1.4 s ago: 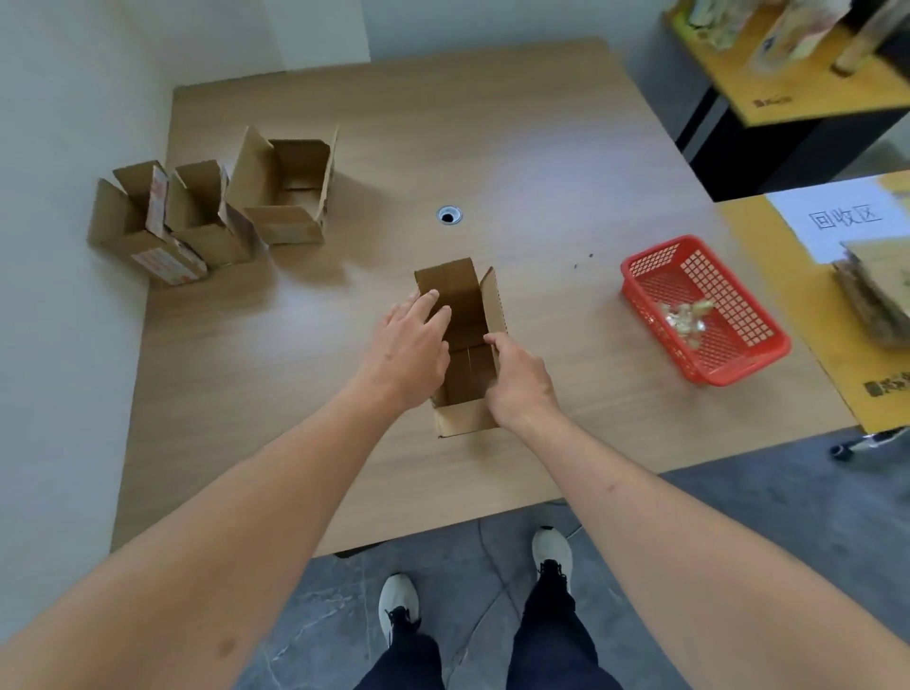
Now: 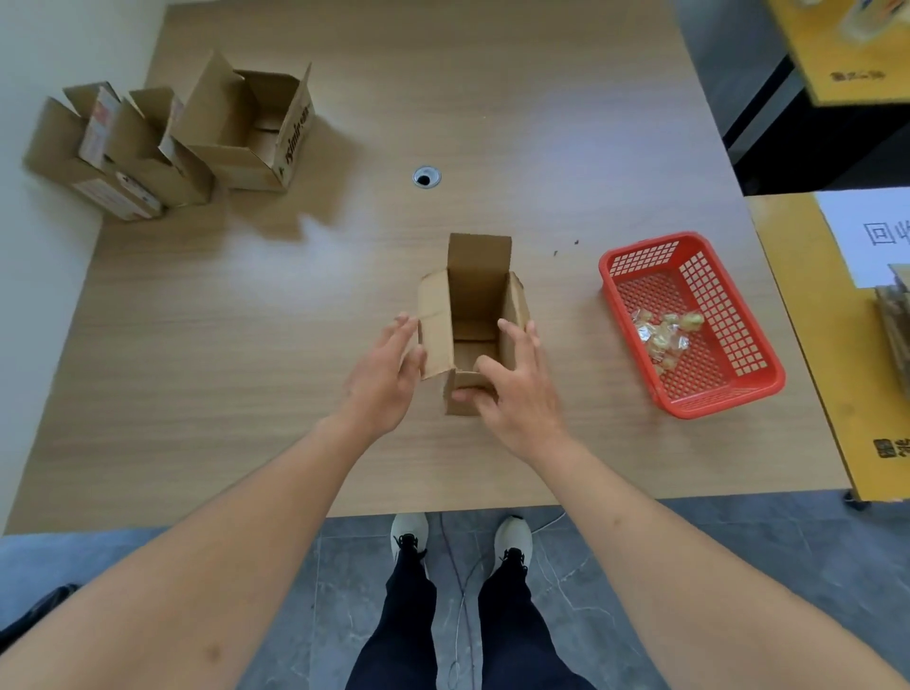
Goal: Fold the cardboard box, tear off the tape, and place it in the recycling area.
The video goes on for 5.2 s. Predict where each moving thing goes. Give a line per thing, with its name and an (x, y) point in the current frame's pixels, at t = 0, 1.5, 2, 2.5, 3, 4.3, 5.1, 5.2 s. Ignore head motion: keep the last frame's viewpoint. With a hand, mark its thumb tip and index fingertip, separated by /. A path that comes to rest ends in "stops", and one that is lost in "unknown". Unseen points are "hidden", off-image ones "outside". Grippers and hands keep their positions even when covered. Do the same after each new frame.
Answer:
small brown cardboard box with striped print: (472, 324) (420, 387) (414, 380) (415, 381) (413, 380) (401, 374) stops
left hand: (417, 348)/(411, 318) (459, 391)/(454, 341) (453, 389)/(455, 338) (451, 391)/(456, 342) (449, 389)/(455, 340) (436, 387)/(454, 340) (431, 388)/(452, 350) (431, 388)/(451, 350)
right hand: (459, 391)/(481, 386) (483, 382)/(481, 394) (490, 375)/(491, 378) (502, 373)/(503, 380) (484, 352)/(484, 347) (474, 353)/(469, 361) (517, 334)/(509, 336) (511, 312)/(506, 315)

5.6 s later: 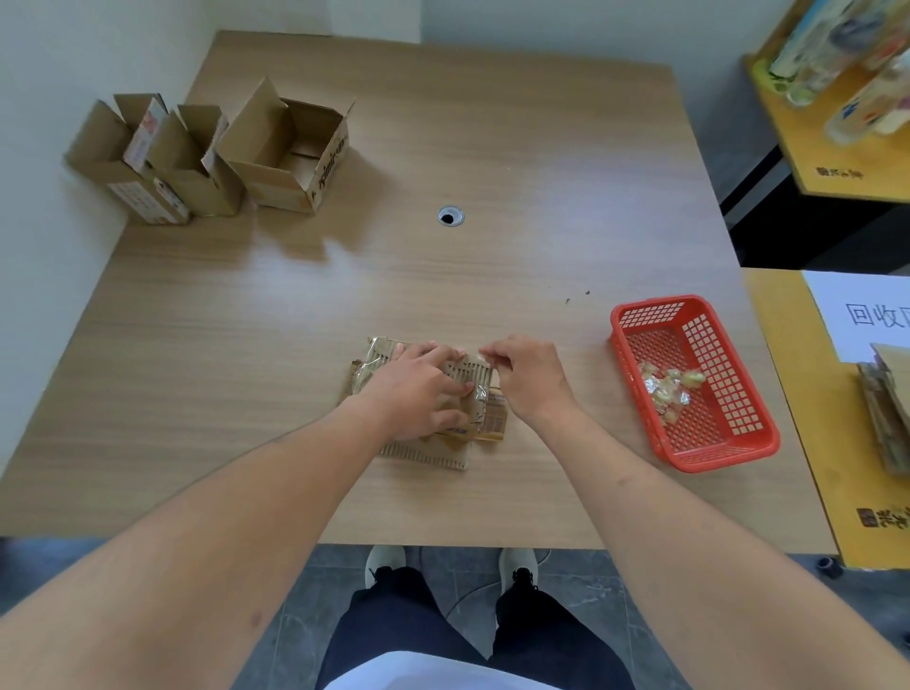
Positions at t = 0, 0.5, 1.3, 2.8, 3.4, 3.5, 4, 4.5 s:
small brown cardboard box with striped print: (427, 403) (429, 397) (438, 378) (451, 373) (457, 365) (457, 366) (510, 346) (550, 343)
small scrap of clear tape: hidden hidden hidden (501, 367) (512, 370) (510, 368) (614, 323) (654, 376)
left hand: (468, 419)/(471, 390) (486, 392)/(471, 377) (486, 398)/(469, 347) (476, 403)/(477, 356) (471, 395)/(470, 321) (474, 391)/(466, 317) (544, 358)/(520, 306) (583, 351)/(557, 303)
right hand: (493, 360)/(479, 354) (480, 368)/(482, 338) (496, 350)/(499, 342) (506, 369)/(503, 369) (526, 378)/(520, 375) (522, 371)/(518, 368) (622, 331)/(619, 324) (656, 371)/(664, 370)

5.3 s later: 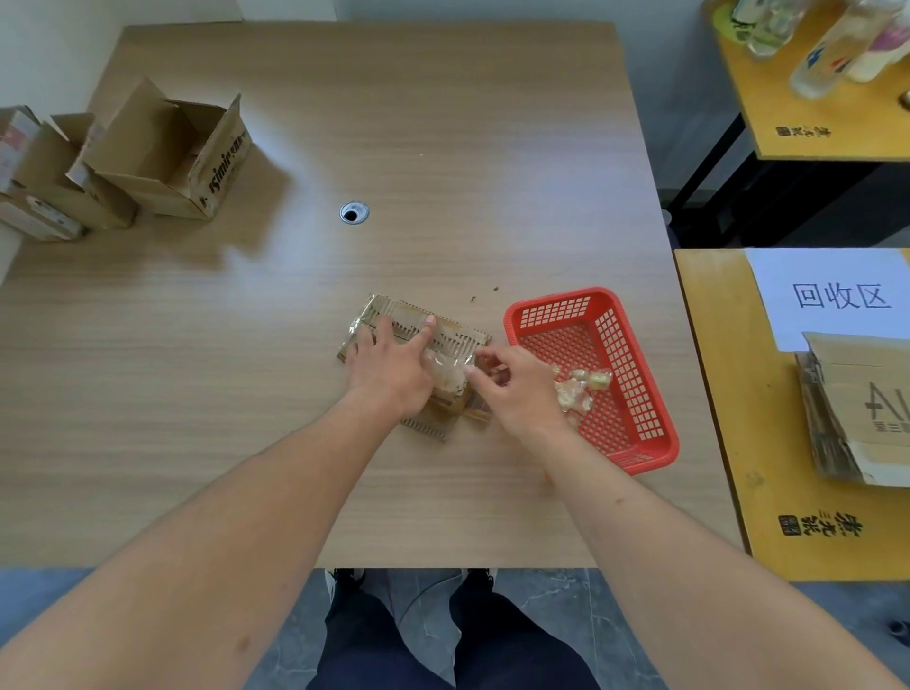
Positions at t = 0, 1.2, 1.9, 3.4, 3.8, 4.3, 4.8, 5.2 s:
small brown cardboard box with striped print: (419, 363) (365, 392) (367, 396) (368, 407) (361, 423) (359, 426) stops
left hand: (429, 348)/(429, 313) (367, 400)/(393, 364) (388, 412)/(413, 378) (400, 407)/(416, 369) (404, 415)/(412, 373) (409, 418)/(408, 381) (392, 421)/(406, 390) (390, 424)/(405, 389)
right hand: (469, 368)/(476, 353) (404, 383)/(405, 388) (442, 402)/(424, 399) (431, 402)/(429, 406) (423, 407)/(425, 405) (419, 413)/(420, 388) (415, 415)/(416, 399) (420, 418)/(416, 415)

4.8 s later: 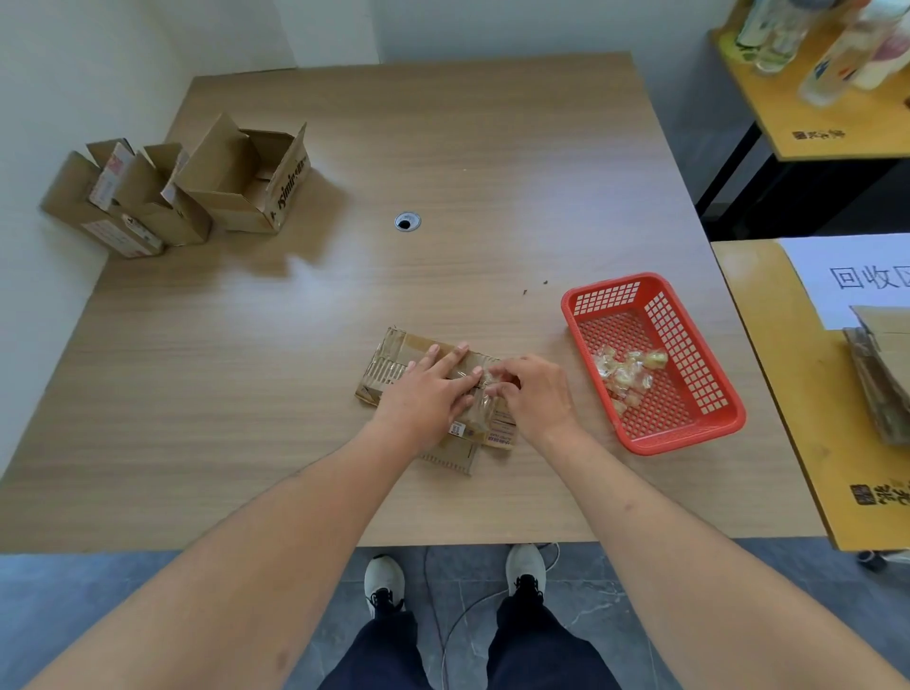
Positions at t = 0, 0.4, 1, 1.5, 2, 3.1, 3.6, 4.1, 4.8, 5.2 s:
small brown cardboard box with striped print: (437, 397) (433, 398) (424, 392) (422, 391) (419, 388) (428, 381) (473, 375) (484, 373) (479, 374) (477, 356)
small scrap of clear tape: hidden (487, 393) (481, 383) (478, 382) (474, 385) (505, 377) (603, 353) hidden hidden hidden
left hand: (470, 393)/(479, 366) (469, 396)/(479, 365) (460, 384)/(467, 353) (458, 385)/(467, 353) (465, 385)/(468, 348) (471, 380)/(472, 333) (513, 393)/(517, 335) (521, 391)/(521, 335) (530, 385)/(531, 345) (492, 380)/(490, 316)
right hand: (490, 388)/(490, 374) (497, 390)/(493, 387) (488, 384)/(487, 390) (484, 382)/(489, 392) (483, 398)/(480, 397) (512, 387)/(515, 380) (605, 350)/(606, 342) (616, 339)/(618, 327) (541, 351)/(545, 360) (517, 346)/(517, 345)

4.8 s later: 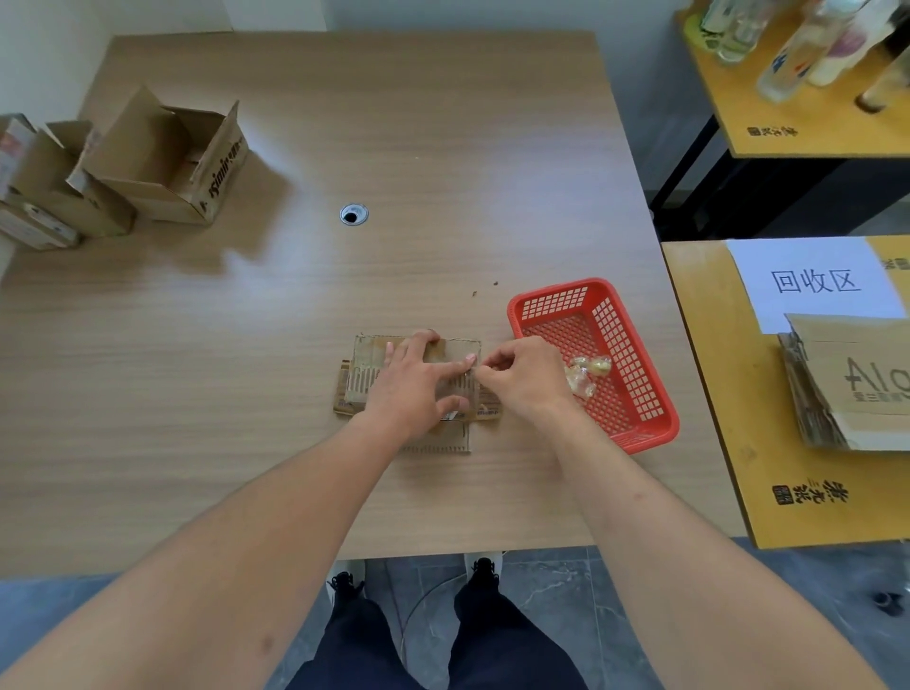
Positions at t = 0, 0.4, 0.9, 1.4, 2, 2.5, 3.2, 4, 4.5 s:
small brown cardboard box with striped print: (418, 388) (416, 369) (423, 370) (424, 371) (425, 375) (419, 386) (415, 386) (418, 386) (427, 384)
left hand: (469, 401)/(472, 358) (430, 395)/(431, 327) (410, 396)/(399, 321) (412, 391)/(393, 332) (437, 399)/(408, 351) (397, 408)/(411, 356) (402, 410)/(416, 361) (429, 410)/(414, 357) (429, 410)/(415, 355)
right hand: (479, 367)/(483, 376) (457, 360)/(457, 358) (440, 373)/(435, 363) (416, 385)/(412, 369) (440, 353)/(434, 350) (429, 391)/(414, 395) (425, 371)/(420, 374) (441, 364)/(426, 346) (448, 333)/(453, 339)

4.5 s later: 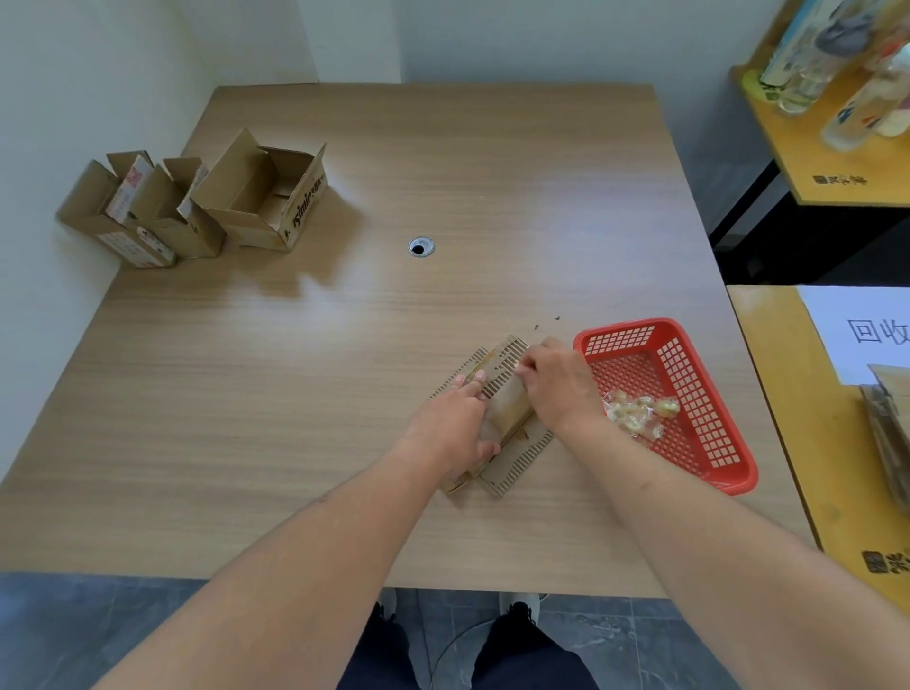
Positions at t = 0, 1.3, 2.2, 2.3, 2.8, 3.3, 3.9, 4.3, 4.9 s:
small brown cardboard box with striped print: (496, 414) (479, 395) (469, 381) (469, 383) (470, 384) (469, 387) (488, 397) (508, 401) (508, 404)
crumpled strip of clear tape: hidden hidden (524, 374) (524, 375) (529, 382) (537, 379) (605, 365) (598, 379) hidden
left hand: (499, 440)/(485, 385) (488, 411)/(499, 372) (512, 400)/(512, 350) (511, 401)/(512, 351) (508, 399)/(511, 352) (508, 404)/(511, 357) (537, 414)/(536, 363) (543, 422)/(536, 362) (478, 421)/(449, 381)
right hand: (520, 364)/(524, 371) (546, 364)/(543, 345) (525, 374)/(525, 363) (528, 378)/(527, 366) (542, 386)/(532, 374) (549, 380)/(545, 378) (612, 370)/(612, 365) (604, 378)/(599, 380) (574, 372)/(570, 380)

